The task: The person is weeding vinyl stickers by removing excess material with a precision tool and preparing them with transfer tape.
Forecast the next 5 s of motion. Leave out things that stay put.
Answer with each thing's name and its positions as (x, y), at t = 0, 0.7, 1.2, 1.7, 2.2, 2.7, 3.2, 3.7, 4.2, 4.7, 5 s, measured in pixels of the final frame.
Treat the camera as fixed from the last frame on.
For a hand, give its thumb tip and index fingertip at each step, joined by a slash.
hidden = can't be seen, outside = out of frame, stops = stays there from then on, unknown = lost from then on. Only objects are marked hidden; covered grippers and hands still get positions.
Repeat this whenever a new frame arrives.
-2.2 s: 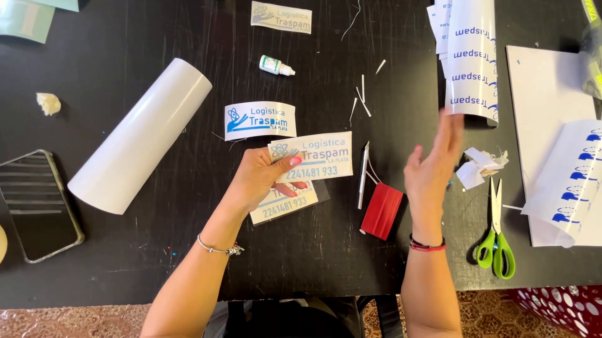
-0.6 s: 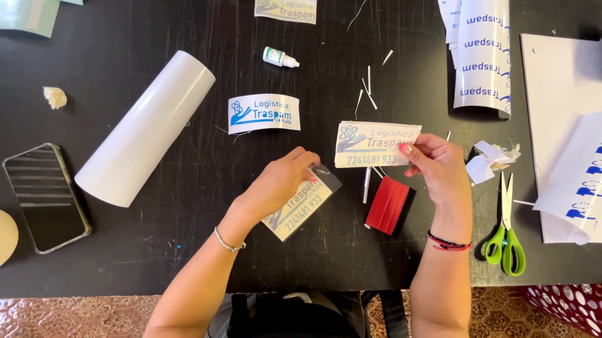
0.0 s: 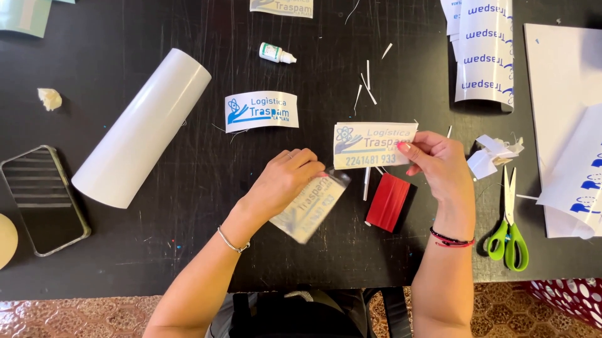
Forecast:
stack of transfer-taped Traspam stickers: (375, 146) (363, 157) (361, 155) (354, 168) (364, 139) (365, 138) (340, 147) (318, 153) (330, 149) (360, 137) (356, 147)
clear plastic sleeve with stickers: (309, 205) (304, 207) (304, 211) (300, 216) (325, 209) (288, 198) (295, 200) stops
left hand: (323, 175)/(320, 173) (323, 175)/(321, 174) (326, 180)/(315, 182) (322, 183)/(308, 176) (315, 193)/(302, 190) (298, 167)/(296, 170) (304, 158)/(309, 155) (286, 151)/(283, 154) (289, 154)/(290, 163) (300, 176)/(291, 154) (299, 179)/(296, 176)
right hand: (398, 143)/(401, 139) (388, 154)/(389, 150) (386, 153)/(387, 149) (379, 164)/(381, 162) (388, 145)/(391, 142) (387, 139)/(388, 137) (365, 147)/(365, 144) (338, 159)/(335, 154) (355, 153)/(351, 149) (372, 139)/(373, 142) (368, 149)/(372, 145)

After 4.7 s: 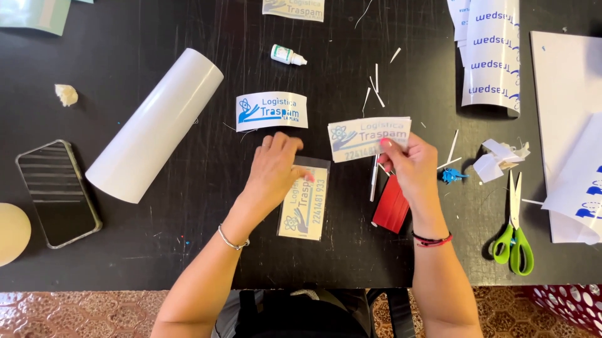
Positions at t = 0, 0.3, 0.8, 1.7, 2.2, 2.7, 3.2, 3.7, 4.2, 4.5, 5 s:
stack of transfer-taped Traspam stickers: (370, 138) (366, 148) (376, 158) (368, 153) (365, 179) (365, 157) (404, 148) (370, 173) (366, 202) (345, 196) (348, 194)
clear plastic sleeve with stickers: (304, 199) (305, 201) (321, 217) (317, 226) (321, 228) (318, 231) (310, 228) (313, 232) (306, 240) (303, 246) (298, 237)
left hand: (309, 176)/(301, 153) (308, 178)/(305, 175) (333, 187)/(331, 194) (328, 207)/(326, 207) (322, 219)/(327, 213) (323, 206)/(325, 207) (325, 202)/(326, 203) (330, 192)/(327, 194) (337, 196)/(327, 210) (326, 196)/(324, 212) (326, 200)/(317, 207)
right hand: (381, 140)/(382, 143) (378, 150)/(382, 146) (385, 142)/(403, 149) (379, 137)/(369, 135) (377, 161)/(364, 155) (383, 147)/(379, 142) (401, 170)/(390, 160) (374, 188)/(378, 181) (358, 207)/(359, 171) (348, 223)/(351, 166) (350, 215)/(346, 176)

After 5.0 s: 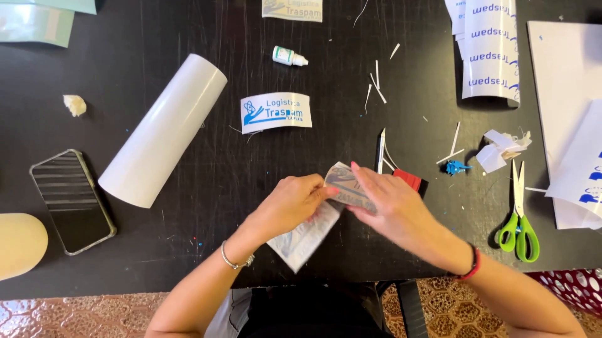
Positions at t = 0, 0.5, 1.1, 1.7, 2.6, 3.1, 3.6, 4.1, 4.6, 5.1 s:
stack of transfer-taped Traspam stickers: (352, 188) (359, 199) (358, 202) (378, 191) (363, 213) (356, 223) (356, 229) (358, 218) (347, 215) (342, 219)
clear plastic sleeve with stickers: (306, 232) (309, 236) (300, 225) (299, 225) (305, 227) (299, 244) (299, 250) (298, 241) (296, 223) (290, 228)
left hand: (331, 194)/(322, 202) (322, 218)/(323, 218) (321, 214)/(324, 214) (315, 203)/(334, 195) (340, 215)/(336, 210) (342, 227)/(335, 219) (345, 233)/(341, 223) (336, 218)/(333, 211) (327, 218)/(320, 206) (321, 243)/(308, 204)
right hand: (355, 209)/(349, 170) (362, 212)/(349, 189) (357, 219)/(345, 194) (380, 211)/(368, 182) (365, 229)/(355, 206) (361, 233)/(350, 217) (355, 236)/(351, 221) (358, 237)/(349, 181) (353, 229)/(342, 184) (347, 233)/(333, 190)

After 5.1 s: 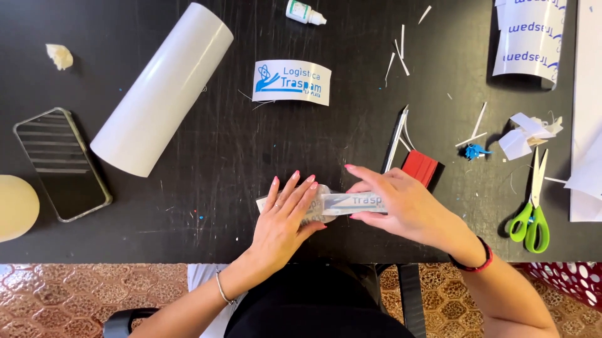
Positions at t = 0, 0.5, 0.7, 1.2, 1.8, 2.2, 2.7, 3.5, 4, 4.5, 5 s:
stack of transfer-taped Traspam stickers: (353, 203) (351, 199) (352, 201) (361, 203) (361, 183) (352, 192) (341, 181) (327, 165) (337, 155) (345, 155) (349, 159)
clear plastic sleeve with stickers: (296, 207) (296, 208) (296, 210) (303, 208) (320, 203) (326, 193) (341, 181) (327, 165) (337, 155) (345, 155) (349, 159)
left hand: (328, 225)/(317, 184) (324, 217)/(320, 189) (322, 208)/(332, 203) (346, 204)/(351, 209) (340, 184)/(352, 190) (343, 170)/(354, 175) (344, 193)/(331, 169) (318, 169)/(321, 162) (323, 166)/(323, 154) (320, 170)/(323, 161) (327, 173)/(331, 162)
right hand: (356, 217)/(346, 172) (356, 211)/(348, 169) (354, 213)/(347, 171) (357, 215)/(354, 177) (389, 182)/(389, 164) (368, 178)/(357, 170) (372, 172)/(383, 167) (362, 152)/(373, 155) (358, 161)/(368, 162) (390, 153)/(393, 135) (370, 165)/(383, 156)

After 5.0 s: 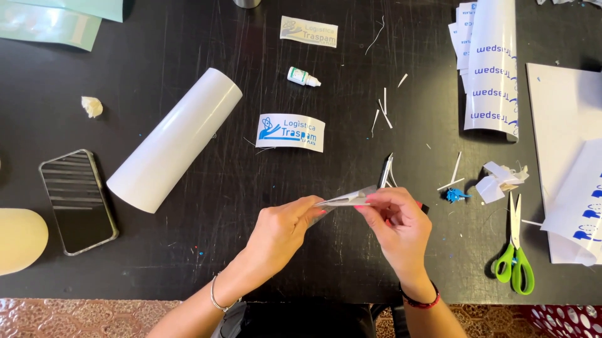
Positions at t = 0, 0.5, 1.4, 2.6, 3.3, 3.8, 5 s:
stack of transfer-taped Traspam stickers: (340, 200) (341, 207) (336, 225) (314, 248) (126, 49) (142, 51) (142, 51)
clear plastic sleeve with stickers: (340, 200) (341, 207) (338, 224) (317, 245) (133, 46) (145, 50) (145, 50)
curled sheet with repeated Traspam lettering: (492, 64) (492, 64) (492, 64) (492, 64) (492, 64) (492, 64) (556, 73)
left hand: (321, 213)/(325, 203) (319, 213)/(327, 205) (335, 235)/(348, 225) (327, 214)/(330, 234) (178, 44)/(166, 20) unknown
right hand: (360, 206)/(370, 198) (363, 219)/(363, 217) (355, 229)/(352, 230) (354, 241)/(356, 208) (483, 208)/(478, 209) (511, 128)/(491, 139) (519, 76)/(527, 82)

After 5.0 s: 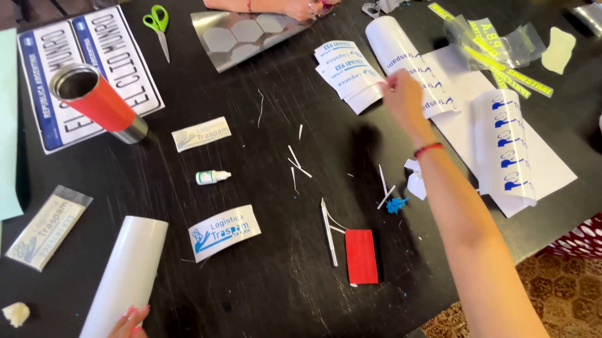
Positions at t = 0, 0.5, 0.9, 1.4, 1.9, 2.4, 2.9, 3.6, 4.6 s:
white sticker with blue Logistica Traspam logo: (224, 232) (224, 232) (224, 232) (224, 232) (224, 232) (225, 225) (188, 127) (187, 138) (187, 138)
sheet with two blue logo and phone number decals: (346, 68) (344, 61) (344, 30) (270, 303) (266, 308) (274, 309) stops
red and steel tumbler: (102, 105) (102, 105) (102, 105) (102, 105) (102, 105) (102, 105) (102, 105) (102, 105) (142, 106)
right hand: (383, 84)/(393, 84) (348, 86)/(381, 65) (358, 63)/(381, 47) (309, 247)/(287, 234) (292, 301)/(267, 278) (302, 286)/(285, 262) (319, 246)/(308, 229) (351, 220)/(342, 208) (350, 225)/(340, 208)

